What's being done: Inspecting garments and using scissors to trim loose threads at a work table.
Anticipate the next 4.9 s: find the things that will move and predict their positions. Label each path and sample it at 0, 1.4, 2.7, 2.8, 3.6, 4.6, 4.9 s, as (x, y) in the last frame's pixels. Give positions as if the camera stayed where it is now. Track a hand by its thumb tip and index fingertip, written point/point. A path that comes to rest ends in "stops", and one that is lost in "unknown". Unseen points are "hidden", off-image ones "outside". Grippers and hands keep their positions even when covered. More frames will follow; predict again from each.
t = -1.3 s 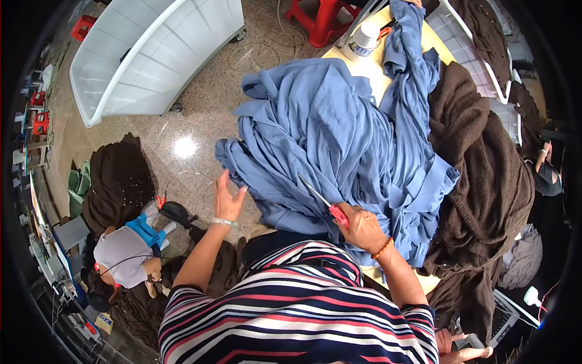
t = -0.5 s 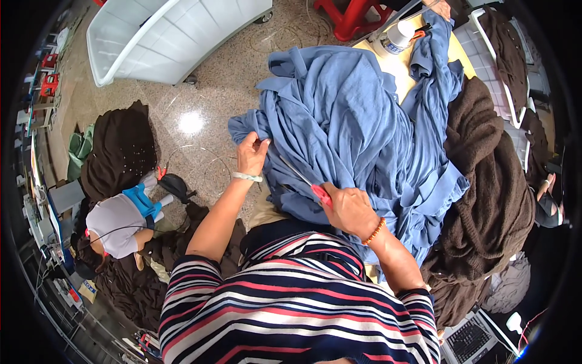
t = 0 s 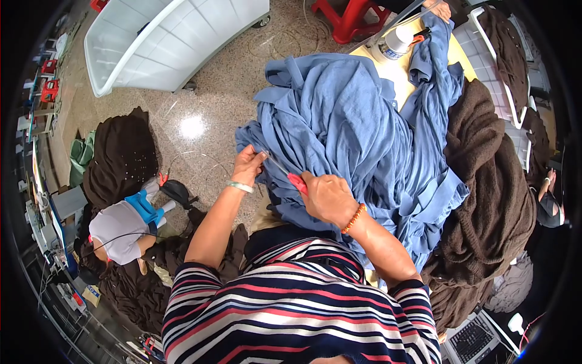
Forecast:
red-handled scissors: (289, 177) (318, 203) (317, 182) (322, 178) (333, 207) (312, 213) (319, 205)
blue shirts: (332, 141) (336, 144) (339, 142) (338, 141) (345, 145) (337, 154) (336, 151)
left hand: (265, 154)/(265, 149) (248, 174)/(242, 167) (256, 148)/(237, 131) (254, 149)/(237, 131) (238, 171)/(237, 159) (255, 201)/(247, 196) (275, 159)/(270, 158)
right hand: (303, 192)/(311, 183) (330, 220)/(331, 207) (322, 209)/(321, 195) (326, 203)/(325, 188) (341, 223)/(338, 204) (330, 227)/(331, 217) (333, 220)/(335, 208)

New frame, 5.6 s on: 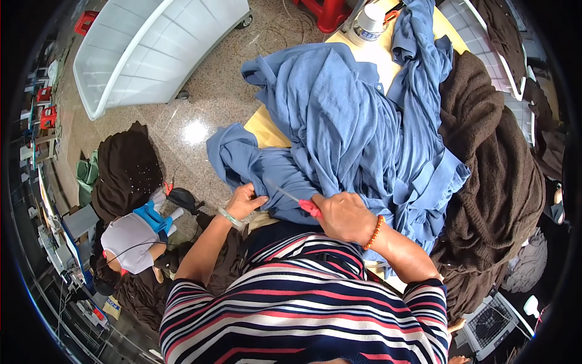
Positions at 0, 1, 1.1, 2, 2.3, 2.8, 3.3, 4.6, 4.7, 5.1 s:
red-handled scissors: (301, 203) (338, 183) (333, 191) (341, 197) (336, 190) (322, 173) (323, 187) (306, 186) (303, 203) (338, 205)
blue shirts: (318, 146) (343, 143) (343, 143) (343, 143) (316, 142) (318, 140) (316, 142) (316, 147) (311, 145) (338, 149)
left hand: (263, 196)/(265, 189) (258, 125)/(246, 110) (322, 109)/(305, 80) (263, 160)/(256, 146) (300, 161)/(295, 142) (285, 134)/(273, 126) (252, 133)/(254, 135) (201, 180)/(202, 181) (200, 194)/(198, 197) (298, 107)/(288, 95)
right hand: (322, 217)/(323, 206) (347, 199)/(351, 188) (344, 207)/(347, 196) (348, 212)/(350, 198) (344, 204)/(350, 193) (330, 191)/(335, 179) (334, 202)/(339, 191) (317, 198)/(317, 183) (317, 215)/(311, 196) (342, 223)/(341, 199)

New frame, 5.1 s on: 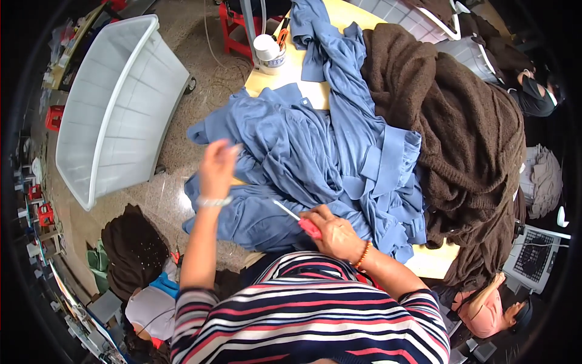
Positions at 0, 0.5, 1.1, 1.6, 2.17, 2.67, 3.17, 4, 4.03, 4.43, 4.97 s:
red-handled scissors: (302, 221) (337, 214) (350, 208) (330, 205) (339, 209) (312, 257) (323, 232) (290, 244) (289, 228) (316, 144) (324, 146)
blue shirts: (282, 173) (283, 170) (279, 168) (272, 177) (276, 192) (278, 195) (273, 190) (301, 183) (300, 180) (300, 184) (303, 180)
left hand: (236, 151)/(226, 144) (227, 152)/(224, 154) (205, 179)/(201, 178) (251, 167)/(225, 147) (255, 247)/(257, 239) (266, 228)/(264, 228) (270, 228)/(274, 233) (253, 234)/(247, 219) (255, 238)/(249, 223) (211, 178)/(208, 176) (230, 121)/(225, 114)
right hand: (312, 235)/(302, 215) (342, 228)/(336, 208) (349, 223)/(348, 204) (339, 218)/(332, 200) (347, 223)/(338, 203) (334, 261)/(328, 249) (336, 244)/(330, 229) (313, 243)/(310, 231) (310, 231)/(306, 220) (324, 161)/(324, 149) (332, 166)/(333, 152)

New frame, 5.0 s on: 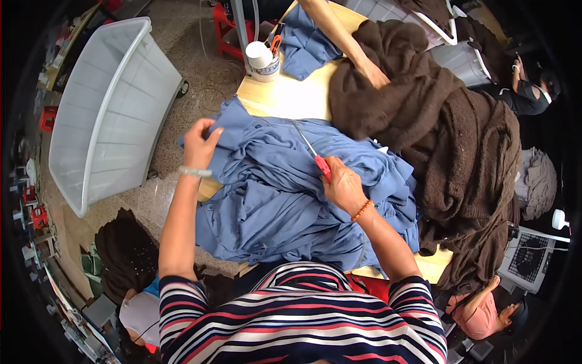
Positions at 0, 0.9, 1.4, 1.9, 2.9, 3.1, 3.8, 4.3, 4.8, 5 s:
red-handled scissors: (316, 157) (339, 226) (330, 256) (324, 265) (303, 214) (314, 222) (282, 240) (302, 233) (292, 217) (305, 213)
blue shirts: (296, 191) (291, 191) (298, 194) (294, 194) (292, 190) (290, 190) (294, 196) (298, 193) (309, 192) (320, 186)
left hand: (221, 131)/(216, 124) (290, 206)/(284, 202) (285, 222)/(281, 227) (281, 248)/(275, 250) (282, 206)/(282, 209) (282, 205)/(282, 207) (269, 264)/(264, 257) (245, 265)/(240, 260) (223, 138)/(219, 129) (221, 136)/(221, 126)
right hand: (325, 177)/(325, 163) (345, 242)/(347, 226) (339, 264)/(342, 249) (341, 268)/(341, 256) (314, 229)/(320, 216) (324, 235)/(331, 225) (292, 239)/(287, 227) (319, 241)/(308, 223) (308, 223)/(300, 206) (317, 228)/(311, 206)

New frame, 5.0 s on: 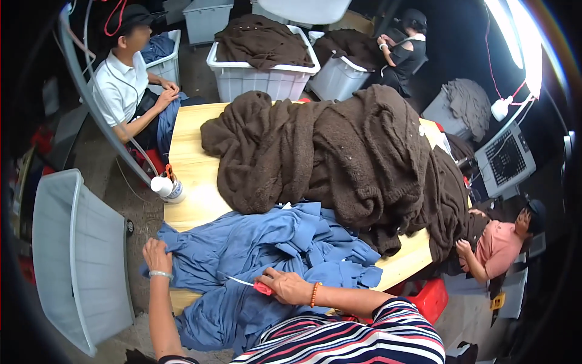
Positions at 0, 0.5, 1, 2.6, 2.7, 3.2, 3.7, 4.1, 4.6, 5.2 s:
red-handled scissors: (256, 286) (274, 249) (262, 281) (245, 286) (245, 285) (233, 294) (261, 299) (274, 272) (280, 268) (274, 263)
blue shirts: (259, 259) (253, 275) (245, 285) (246, 277) (242, 279) (241, 284) (246, 279) (241, 275) (248, 275) (245, 282)
left hand: (169, 257)/(165, 249) (255, 353)/(241, 354) (208, 294)/(198, 293) (206, 283)/(209, 289) (200, 291)/(203, 292) (211, 302)/(206, 300) (218, 356)/(224, 361) (170, 306)/(155, 301) (182, 241)/(181, 237) (247, 340)/(241, 339)
right hand: (272, 291)/(257, 278) (284, 260)/(273, 246) (275, 286)/(257, 275) (258, 291)/(250, 281) (258, 289)/(253, 280) (247, 296)/(243, 286) (274, 301)/(267, 293) (277, 286)/(271, 279) (283, 281)/(276, 272) (285, 275)/(275, 263)

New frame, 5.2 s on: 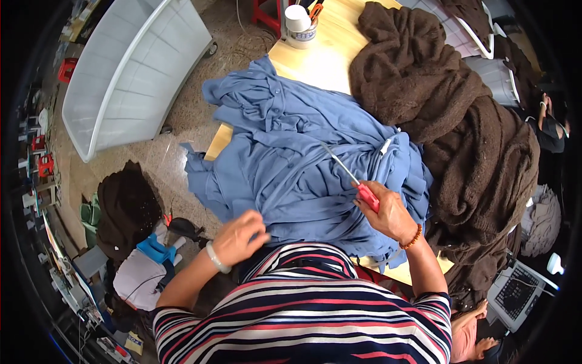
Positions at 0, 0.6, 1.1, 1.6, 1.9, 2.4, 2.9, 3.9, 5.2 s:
red-handled scissors: (358, 185) (332, 229) (338, 200) (318, 167) (334, 178) (333, 190) (314, 154) (308, 146) (315, 173)
blue shirts: (305, 173) (308, 169) (305, 164) (306, 161) (303, 162) (304, 170) (304, 169) (301, 166) (304, 163)
left hand: (264, 236)/(259, 230) (296, 181)/(292, 177) (293, 135)/(292, 138) (295, 146)/(292, 149) (290, 146)/(287, 148) (291, 186)/(284, 179) (290, 227)/(287, 222) (275, 133)/(279, 136) (261, 127)/(257, 134)
right hand: (358, 205)/(359, 185) (341, 244)/(346, 228) (341, 219)/(344, 203) (327, 183)/(336, 174) (343, 194)/(351, 185) (344, 205)/(349, 193) (319, 166)/(322, 156) (314, 156)/(324, 153) (322, 189)/(327, 176)

